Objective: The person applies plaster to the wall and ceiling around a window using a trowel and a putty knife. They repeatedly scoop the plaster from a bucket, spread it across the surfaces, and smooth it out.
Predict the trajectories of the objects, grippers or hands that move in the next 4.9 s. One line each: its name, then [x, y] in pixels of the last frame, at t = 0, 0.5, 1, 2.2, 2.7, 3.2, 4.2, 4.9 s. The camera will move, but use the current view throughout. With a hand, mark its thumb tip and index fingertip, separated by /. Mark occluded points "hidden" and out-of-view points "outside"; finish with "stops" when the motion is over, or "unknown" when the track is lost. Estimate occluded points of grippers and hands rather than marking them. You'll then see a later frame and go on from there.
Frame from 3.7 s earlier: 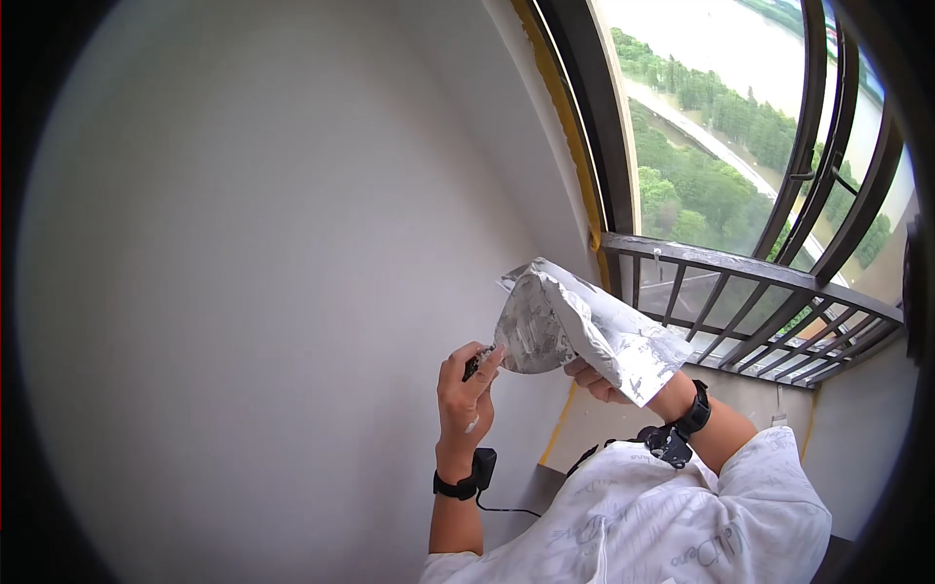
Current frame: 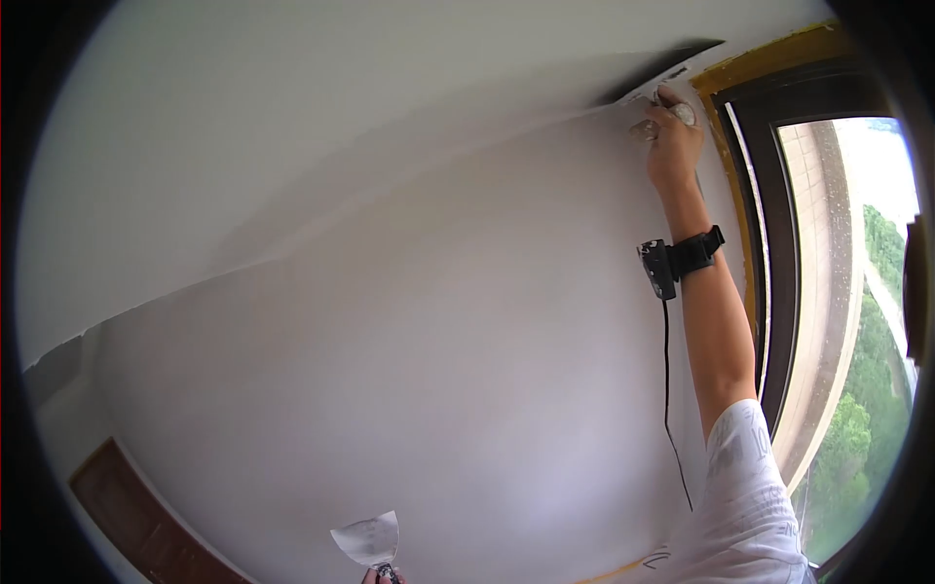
rectangular steel plastering trowel: [665, 76] [537, 110] [358, 196] [677, 379] [645, 379] [604, 300] [480, 107] [484, 72]
black-handled putty knife: [370, 545] outside outside [623, 412] [614, 401] [513, 333] outside outside

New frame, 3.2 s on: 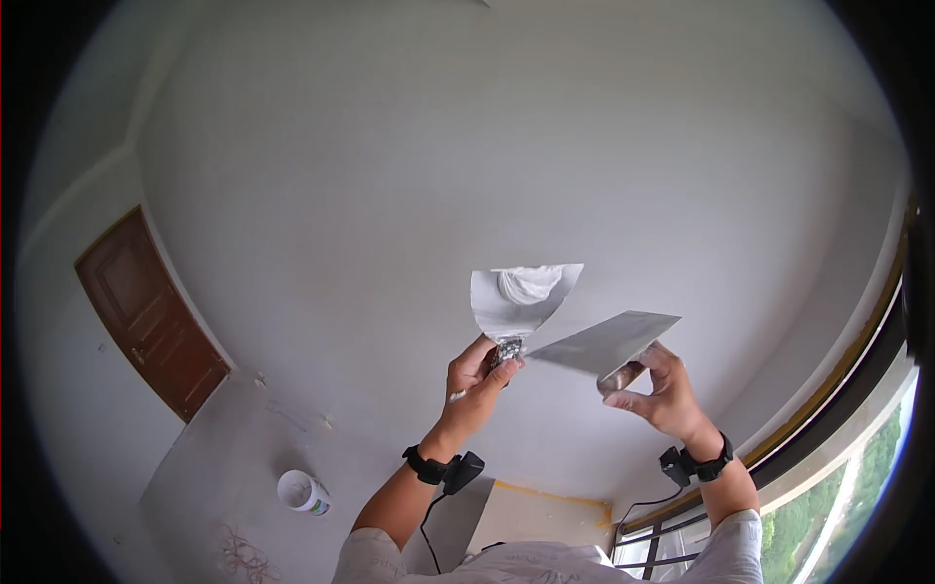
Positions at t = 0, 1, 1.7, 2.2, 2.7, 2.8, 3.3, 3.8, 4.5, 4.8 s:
rectangular steel plastering trowel: [606, 346] [631, 56] [647, 46] [626, 66] [630, 65] [610, 54] [622, 84] [513, 271] [585, 192] [600, 209]
black-handled putty knife: [519, 307] [364, 453] [354, 452] [352, 468] [337, 472] [348, 459] [499, 282] [507, 329] [512, 202] [496, 178]
left hand: [514, 363]/[518, 339] [373, 492]/[366, 485] [359, 489]/[354, 485] [361, 504]/[355, 498] [351, 507]/[349, 500] [353, 496]/[352, 490] [490, 315]/[495, 317] [476, 313]/[486, 333] [487, 216]/[499, 232] [499, 214]/[502, 222]
right hand: [607, 398]/[613, 370] [612, 93]/[624, 74] [614, 98]/[643, 82] [605, 101]/[623, 85] [600, 95]/[612, 81] [590, 91]/[603, 77] [580, 108]/[595, 95] [521, 223]/[547, 273] [576, 235]/[597, 222] [582, 248]/[605, 230]

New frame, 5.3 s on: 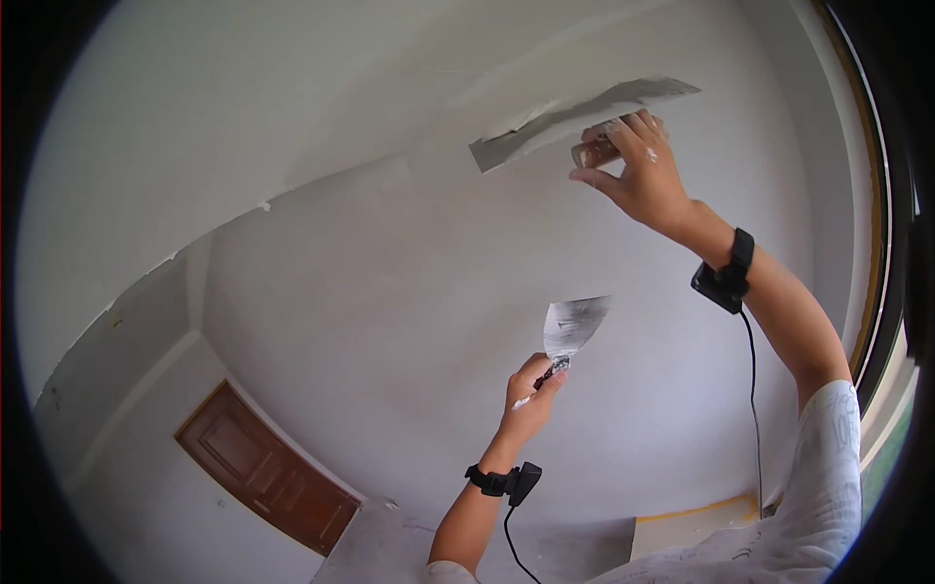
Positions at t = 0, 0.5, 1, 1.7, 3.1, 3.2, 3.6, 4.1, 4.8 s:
rectangular steel plastering trowel: [581, 121] [573, 91] [558, 90] [603, 85] [533, 114] [531, 118] [495, 123] [499, 134] [477, 141]
black-handled putty knife: [570, 333] [489, 420] [463, 468] [464, 474] [460, 471] [458, 468] [471, 410] [465, 453] [495, 369]
left hand: [564, 373]/[564, 363] [498, 450]/[499, 446] [481, 489]/[488, 495] [481, 496]/[485, 504] [477, 492]/[483, 494] [475, 489]/[480, 492] [483, 436]/[483, 433] [479, 473]/[483, 476] [501, 390]/[505, 389]
right hand: [585, 177]/[597, 142] [579, 126]/[579, 106] [564, 124]/[571, 111] [610, 118]/[613, 101] [538, 147]/[543, 139] [533, 153]/[542, 144] [509, 168]/[521, 148] [501, 164]/[503, 153] [481, 165]/[492, 156]

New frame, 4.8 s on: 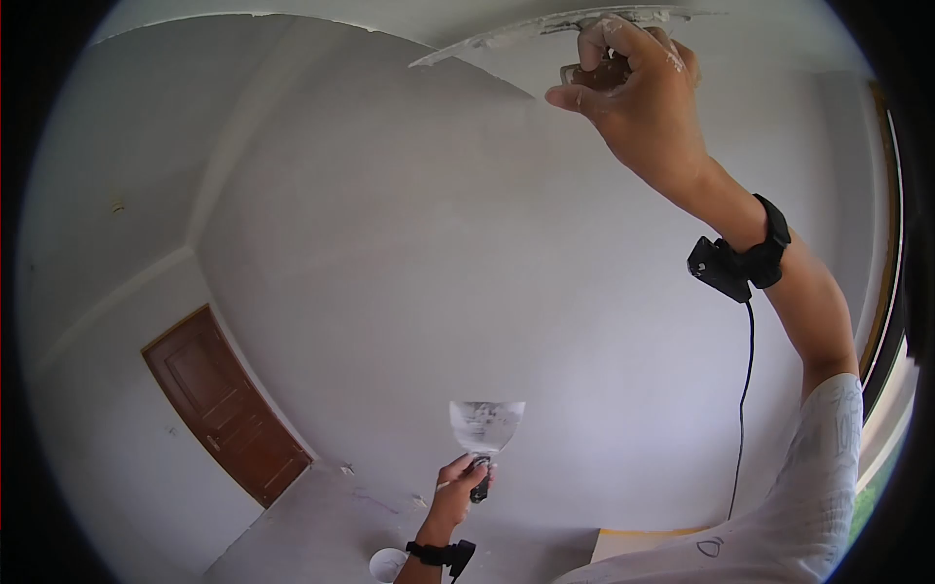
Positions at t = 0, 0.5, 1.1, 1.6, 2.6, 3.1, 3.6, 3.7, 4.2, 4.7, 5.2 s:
rectangular steel plastering trowel: [570, 29] [494, 323] [537, 193] [548, 123] [676, 348] [725, 61] [776, 149] [780, 157] [766, 154] [858, 337] [863, 421]
black-handled putty knife: [485, 431] [552, 401] [407, 405] [408, 459] [477, 467] [505, 460] [581, 518] [617, 524] [713, 574] [732, 519] [798, 423]
left hand: [485, 467]/[491, 464] [519, 414]/[532, 426] [406, 439]/[425, 437] [406, 487]/[421, 485] [478, 497]/[490, 500] [515, 491]/[524, 494] [589, 541]/[594, 538] [626, 546]/[630, 542] outside/[721, 583] [738, 539]/[743, 541] [804, 441]/[804, 442]
right hand: [564, 86]/[599, 72] [549, 334]/[591, 346] [532, 247]/[534, 224] [524, 171]/[521, 130] [693, 365]/[690, 373] [758, 44]/[735, 47] [812, 138]/[794, 130] [808, 142]/[787, 137] [773, 120]/[758, 131] [866, 348]/[862, 349] [863, 431]/[867, 434]

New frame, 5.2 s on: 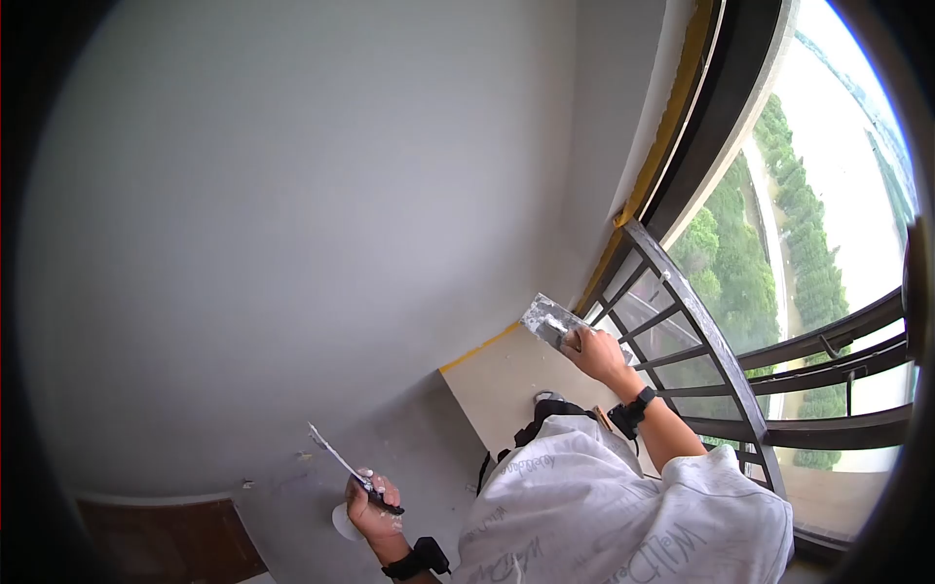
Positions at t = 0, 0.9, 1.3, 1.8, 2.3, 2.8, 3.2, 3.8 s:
rectangular steel plastering trowel: [562, 330] [574, 82] [561, 153] [568, 234] [520, 322] [591, 151] [584, 131] [586, 120]
black-handled putty knife: [339, 458] [360, 451] [356, 452] [390, 418] [448, 347] [414, 397] [409, 408] [388, 419]
left hand: [354, 483]/[365, 475] [376, 475]/[385, 465] [376, 476]/[385, 463] [392, 450]/[404, 450] [448, 389]/[443, 380] [422, 436]/[420, 435] [417, 445]/[417, 441] [395, 454]/[396, 449]
right hand: [563, 349]/[581, 345] [590, 72]/[606, 78] [569, 164]/[585, 171] [592, 227]/[579, 250] [520, 382]/[505, 355] [550, 161]/[555, 159] [547, 126]/[565, 127] [542, 113]/[552, 116]

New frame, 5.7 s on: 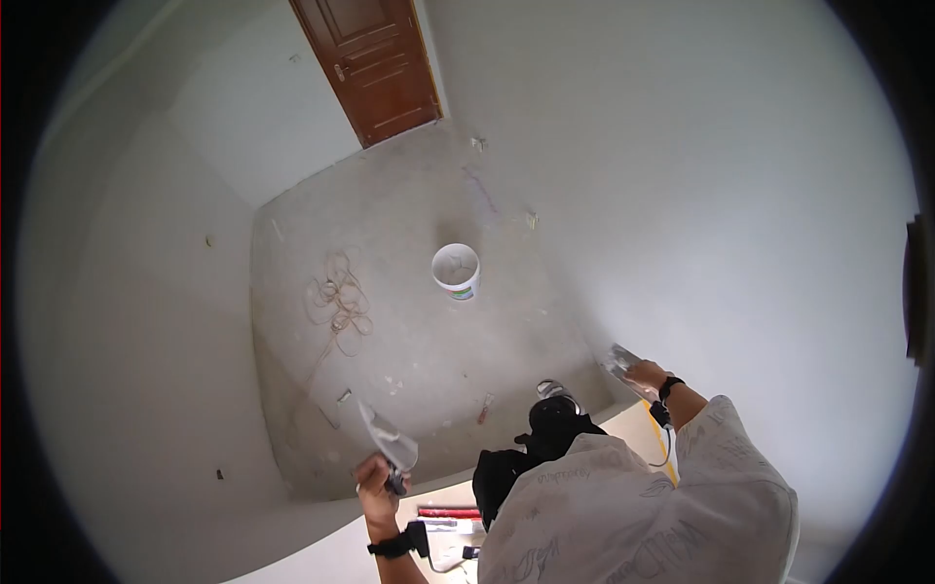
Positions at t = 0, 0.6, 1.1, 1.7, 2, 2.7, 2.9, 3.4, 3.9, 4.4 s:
rectangular steel plastering trowel: [625, 366] [543, 321] [460, 263] [457, 285] [459, 271] [411, 195] [422, 214] [387, 259] [376, 294] [351, 443]
black-handled putty knife: [390, 442] [374, 360] [418, 293] [420, 295] [415, 287] [397, 208] [395, 210] [382, 206] [402, 269] [421, 387]
left hand: [376, 461]/[393, 471] [374, 371]/[382, 376] [413, 300]/[419, 303] [413, 296]/[421, 298] [410, 289]/[416, 294] [385, 207]/[392, 211] [380, 208]/[387, 213] [364, 211]/[370, 215] [407, 246]/[401, 255] [407, 366]/[410, 374]
right hand: [628, 382]/[630, 377] [537, 316]/[541, 313] [463, 257]/[467, 258] [460, 287]/[465, 287] [461, 265]/[466, 266] [425, 195]/[420, 187] [439, 212]/[435, 205] [389, 261]/[391, 250] [379, 301]/[380, 290] [353, 442]/[350, 435]

